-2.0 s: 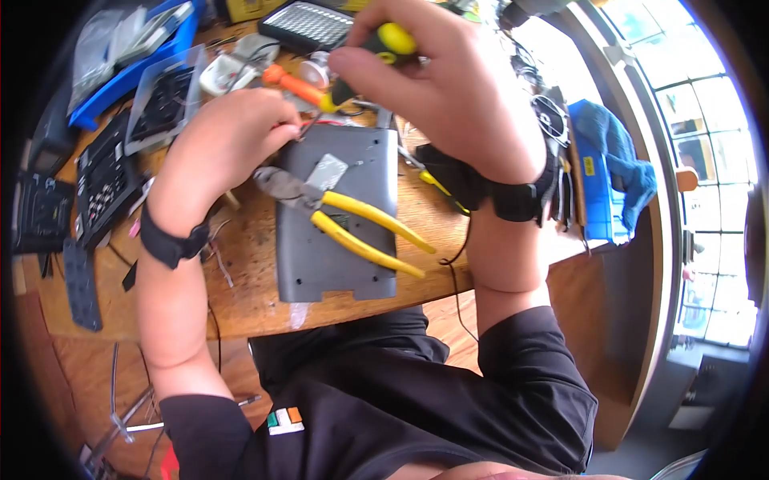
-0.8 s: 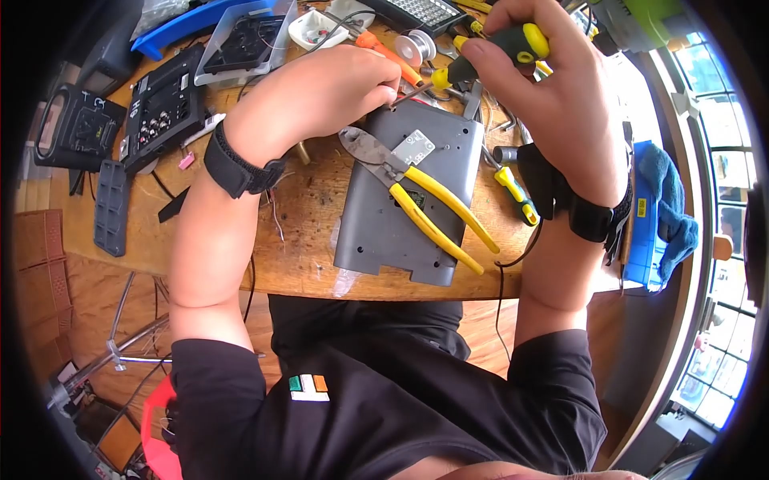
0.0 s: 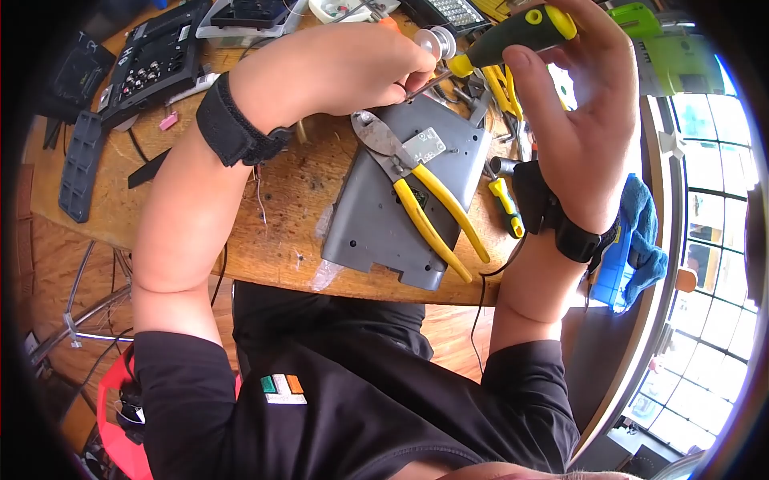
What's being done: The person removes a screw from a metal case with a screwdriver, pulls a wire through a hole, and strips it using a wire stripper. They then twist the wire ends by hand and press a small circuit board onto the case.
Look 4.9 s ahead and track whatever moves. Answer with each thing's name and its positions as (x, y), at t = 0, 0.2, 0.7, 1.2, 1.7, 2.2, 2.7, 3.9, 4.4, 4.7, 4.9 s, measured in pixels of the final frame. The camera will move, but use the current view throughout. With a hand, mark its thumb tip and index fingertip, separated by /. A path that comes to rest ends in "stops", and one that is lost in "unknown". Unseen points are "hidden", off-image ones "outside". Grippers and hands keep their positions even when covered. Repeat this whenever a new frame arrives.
black and yellow screwdriver: (490, 49) (494, 49) (504, 48) (499, 50) (497, 49) (480, 48) (482, 45) (472, 17) stops
left hand: (397, 93)/(396, 83) (396, 98)/(395, 86) (402, 96)/(397, 89) (399, 97)/(398, 88) (396, 98)/(395, 87) (406, 98)/(401, 85) (405, 100)/(401, 88) (422, 102)/(414, 83) stops
right hand: (516, 63)/outside (520, 58)/outside (529, 60)/outside (525, 56)/outside (512, 56)/outside (529, 49)/outside (543, 40)/outside (529, 45)/(548, 13) (538, 44)/(553, 20) (536, 48)/(550, 14) (539, 52)/(553, 15)

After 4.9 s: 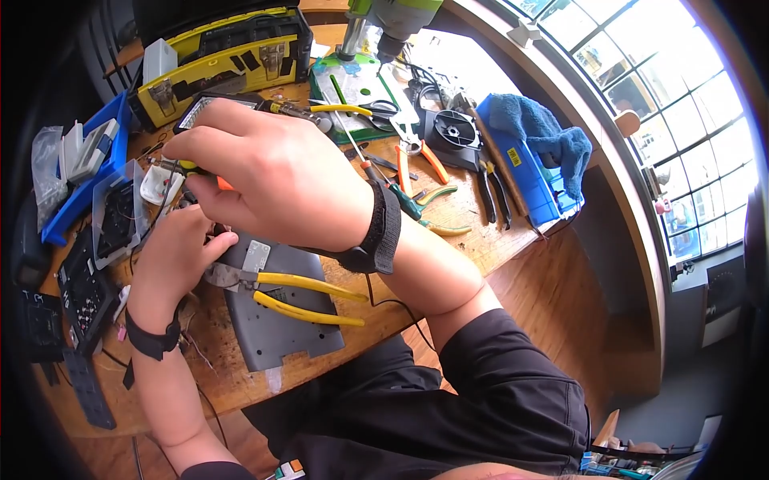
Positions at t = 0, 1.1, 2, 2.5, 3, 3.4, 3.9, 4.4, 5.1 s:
black and yellow screwdriver: (187, 169) (193, 184) (199, 170) (206, 190) (187, 207) (210, 189) (192, 192) stops
left hand: (230, 237)/(219, 225) (228, 232)/(219, 226) (234, 229)/(223, 215) (236, 224)/(219, 222) (205, 219)/(201, 218) (227, 222)/(212, 214) (222, 200)/(201, 191) stops
right hand: (204, 179)/(180, 156) (195, 190)/(182, 162) (192, 194)/(187, 165) (187, 192)/(177, 169) (193, 184)/(168, 151) (197, 185)/(182, 149) (195, 184)/(159, 161) (197, 191)/(166, 163) (190, 200)/(167, 164)

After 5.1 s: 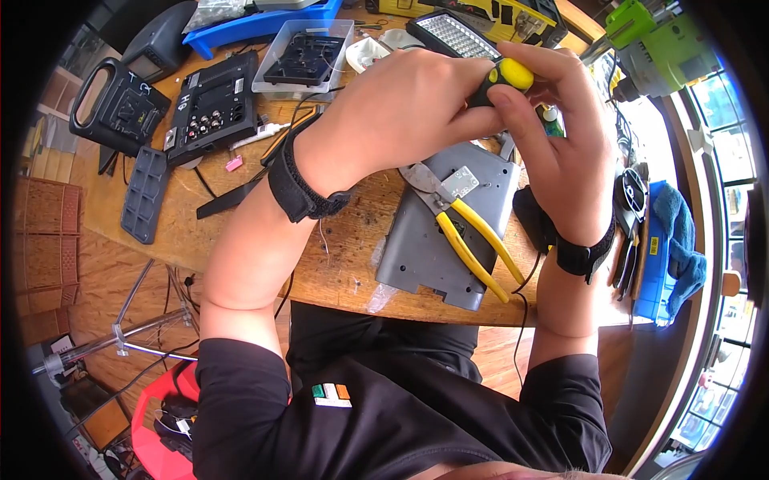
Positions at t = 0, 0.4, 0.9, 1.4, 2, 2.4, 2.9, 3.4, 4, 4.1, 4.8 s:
right hand: (496, 94)/(499, 48) (497, 96)/(501, 50) (497, 96)/(500, 50) (498, 97)/(502, 52) (496, 98)/(502, 54) (495, 101)/(504, 57) (495, 101)/(507, 57) (493, 101)/(507, 59) (491, 101)/(508, 60) stops

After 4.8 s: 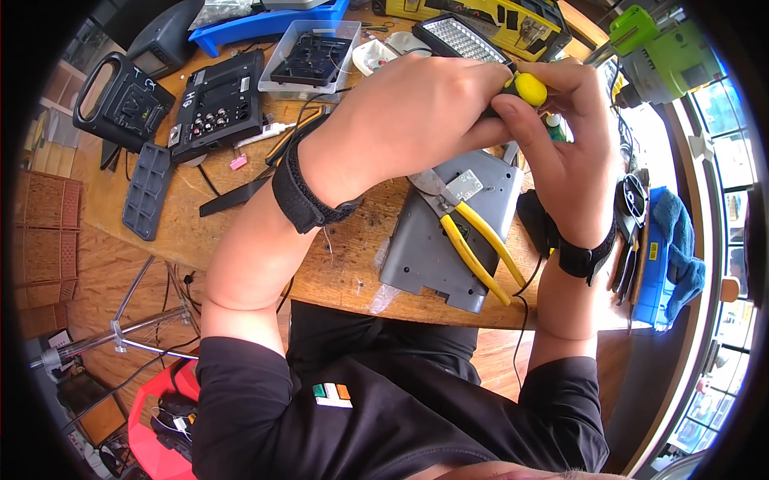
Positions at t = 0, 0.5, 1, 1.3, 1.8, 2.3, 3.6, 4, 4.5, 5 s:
left hand: (493, 125)/(493, 92) (491, 121)/(478, 91) (492, 120)/(472, 90) (496, 123)/(469, 93) (485, 116)/(474, 90) (489, 120)/(474, 90) (493, 127)/(483, 98) (492, 128)/(473, 104) stops
right hand: (496, 108)/(517, 71) (495, 111)/(515, 71) (518, 106)/(506, 58) (512, 108)/(508, 64) (508, 109)/(513, 65) (508, 110)/(507, 67) (510, 110)/(511, 77) (506, 112)/(508, 79) (500, 114)/(508, 81) (495, 116)/(510, 86)

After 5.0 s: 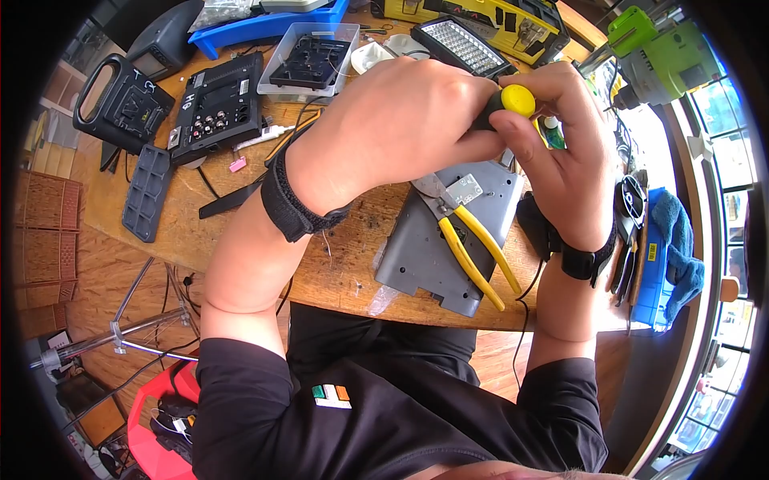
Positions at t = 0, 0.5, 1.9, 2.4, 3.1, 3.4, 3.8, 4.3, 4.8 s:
left hand: (486, 134)/(472, 107) (486, 140)/(471, 111) (493, 136)/(455, 114) (485, 137)/(462, 109) unknown

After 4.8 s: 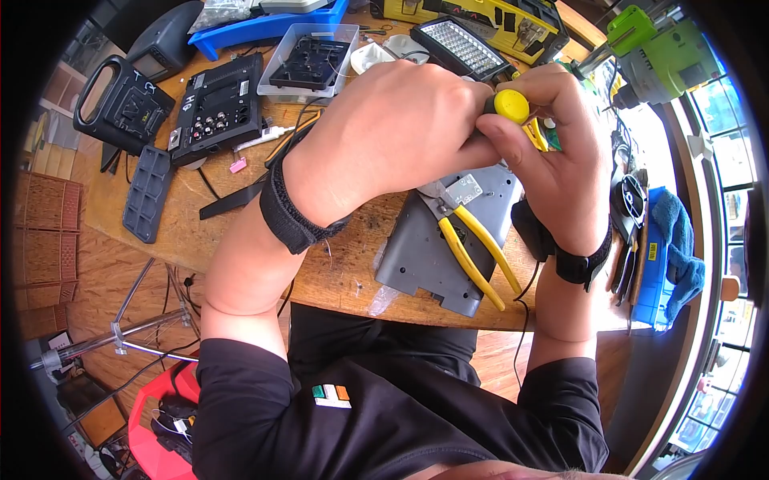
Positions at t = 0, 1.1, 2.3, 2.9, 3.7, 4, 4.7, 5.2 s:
left hand: (478, 140)/(458, 115) (481, 142)/(458, 115) (498, 126)/(475, 95) (490, 126)/(471, 106) (479, 128)/(486, 91) (474, 129)/(488, 97) (476, 133)/(485, 101) (493, 136)/(488, 102)
right hand: (483, 125)/(505, 97) (481, 126)/(504, 97) (515, 110)/(499, 60) (508, 113)/(505, 72) (497, 119)/(508, 81) (493, 120)/(512, 84) (500, 122)/(507, 89) (494, 126)/(507, 91)

